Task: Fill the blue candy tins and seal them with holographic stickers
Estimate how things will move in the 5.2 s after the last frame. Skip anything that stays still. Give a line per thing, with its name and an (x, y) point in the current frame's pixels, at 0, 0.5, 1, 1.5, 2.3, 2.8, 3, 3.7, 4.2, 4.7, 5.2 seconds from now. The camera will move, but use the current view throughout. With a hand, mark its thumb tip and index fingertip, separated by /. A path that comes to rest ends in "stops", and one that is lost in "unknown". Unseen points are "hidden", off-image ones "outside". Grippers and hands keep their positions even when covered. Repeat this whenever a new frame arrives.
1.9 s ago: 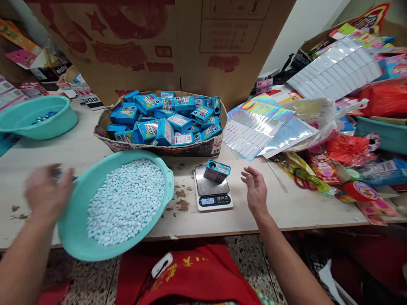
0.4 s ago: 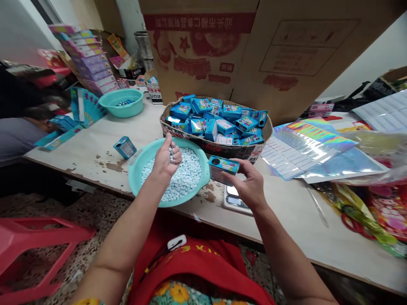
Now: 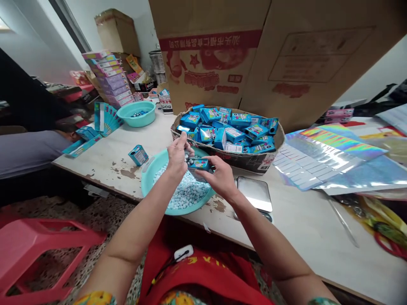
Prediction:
blue candy tin: (198, 167) (201, 165) (251, 177) (261, 185) stops
blue candy tin: hidden hidden hidden (227, 127) (206, 169) (207, 169) (201, 168) (185, 162) (190, 164) (195, 160) (197, 161)
left hand: (186, 130)/(187, 145) (186, 127)/(188, 145) (199, 151)/(195, 150) (225, 135)/(218, 127) (185, 181)/(180, 179) (191, 172)/(189, 173) (180, 164)/(177, 166) (173, 141)/(171, 144) (182, 137)/(180, 143) (187, 135)/(186, 142) (184, 133)/(187, 138)
right hand: (197, 171)/(201, 161) (199, 169)/(203, 159) (254, 177)/(258, 169) (284, 189)/(299, 180) (204, 160)/(210, 154) (208, 159)/(211, 157) (202, 161)/(207, 156) (181, 166)/(183, 157) (186, 164)/(189, 157) (189, 165)/(193, 157) (193, 163)/(198, 156)

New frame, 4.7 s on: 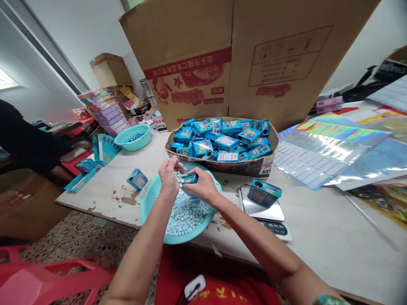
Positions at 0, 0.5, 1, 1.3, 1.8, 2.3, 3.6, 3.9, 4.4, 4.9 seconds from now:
blue candy tin: (264, 193) (264, 193) (264, 193) (264, 193) (264, 193) (264, 193) (264, 193) (264, 193) (264, 193) (248, 178)
blue candy tin: (189, 180) (192, 182) (199, 180) (196, 184) (183, 184) (184, 180) (191, 185) (226, 186) (338, 222) (339, 228)
left hand: (176, 158)/(177, 165) (174, 156)/(177, 160) (190, 188)/(184, 189) (178, 186)/(174, 188) (164, 162)/(163, 166) (167, 156)/(165, 162) (181, 176)/(181, 176) (187, 190)/(185, 187) (194, 199)/(189, 198) (190, 180)/(191, 182)
right hand: (184, 187)/(187, 177) (188, 185)/(193, 176) (193, 179)/(199, 170) (189, 185)/(195, 175) (176, 189)/(179, 180) (178, 183)/(181, 174) (185, 189)/(189, 179) (228, 191)/(235, 178) (341, 220)/(366, 217) (249, 184)/(252, 176)

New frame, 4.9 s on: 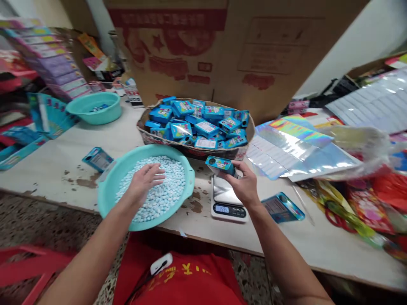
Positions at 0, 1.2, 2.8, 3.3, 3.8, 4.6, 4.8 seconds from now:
blue candy tin: (220, 167) (168, 167) hidden (81, 179) stops
blue candy tin: (282, 208) (282, 208) (272, 191) (237, 182) (237, 182) (228, 175) (185, 172)
left hand: (158, 165)/(161, 167) (151, 162)/(150, 161) unknown
right hand: (220, 173)/(224, 165) (168, 170)/(166, 161) (268, 194)/(276, 192) (271, 191)/(274, 184) (275, 196)/(273, 193) (230, 181)/(233, 173) (191, 180)/(193, 169)

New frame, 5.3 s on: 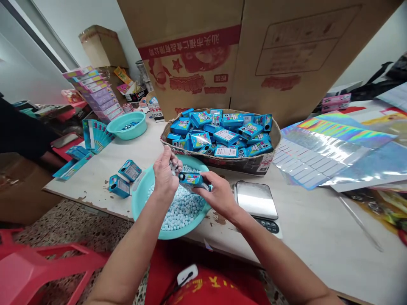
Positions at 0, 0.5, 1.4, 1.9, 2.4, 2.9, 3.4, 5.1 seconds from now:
blue candy tin: (192, 180) (194, 177) (261, 192) stops
blue candy tin: hidden hidden (190, 127) (205, 178) (194, 176) (180, 183) (171, 184) (195, 179)
left hand: (169, 145)/(172, 158) (175, 140)/(176, 152) (199, 137)/(194, 127) (184, 192)/(183, 177) (192, 192)/(189, 189) (155, 164)/(156, 169) (151, 158)/(153, 166) (186, 191)/(183, 192)
right hand: (195, 189)/(195, 178) (199, 185)/(200, 173) (264, 205)/(283, 193) (196, 176)/(206, 159) (191, 178)/(199, 168) (175, 189)/(178, 179) (163, 192)/(168, 179) (188, 177)/(193, 166)

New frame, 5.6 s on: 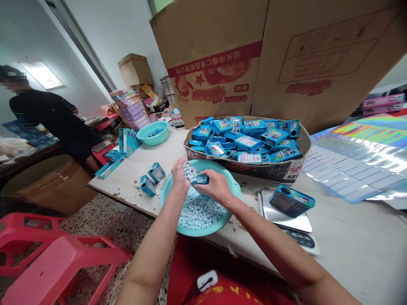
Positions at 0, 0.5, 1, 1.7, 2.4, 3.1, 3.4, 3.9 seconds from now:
blue candy tin: (292, 202) (292, 202) (292, 202) (292, 202) (286, 191) (169, 163) stops
blue candy tin: (201, 180) (204, 176) (208, 180) (222, 186) (366, 242) (295, 203) stops
left hand: (186, 157)/(186, 161) (187, 152)/(187, 159) (191, 150)/(194, 158) (198, 156)/(198, 160) (292, 192)/(292, 182) (175, 163)/(170, 164) (190, 167)/(183, 160) (210, 202)/(209, 201)
right hand: (197, 185)/(200, 175) (199, 183)/(201, 174) (203, 182)/(205, 174) (223, 194)/(227, 180) (373, 241)/(385, 234) (352, 222)/(357, 213) (375, 235)/(372, 229) (303, 207)/(311, 196)

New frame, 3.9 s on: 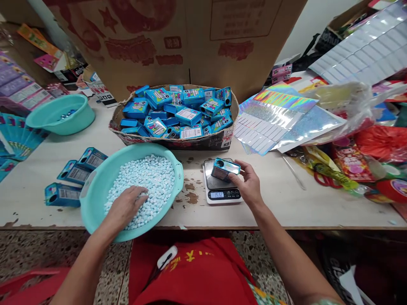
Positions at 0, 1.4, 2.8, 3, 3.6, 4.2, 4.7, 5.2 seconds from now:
blue candy tin: (226, 169) (179, 174) (222, 168) (222, 168) (222, 168) (222, 168) (222, 168) (180, 161)
left hand: (147, 196)/(149, 193) (124, 193)/(126, 185) (132, 263)/(133, 266) (116, 266)/(117, 268) unknown
right hand: (229, 173)/(235, 162) (174, 184)/(178, 169) (220, 251)/(222, 247) (223, 249)/(224, 252) unknown

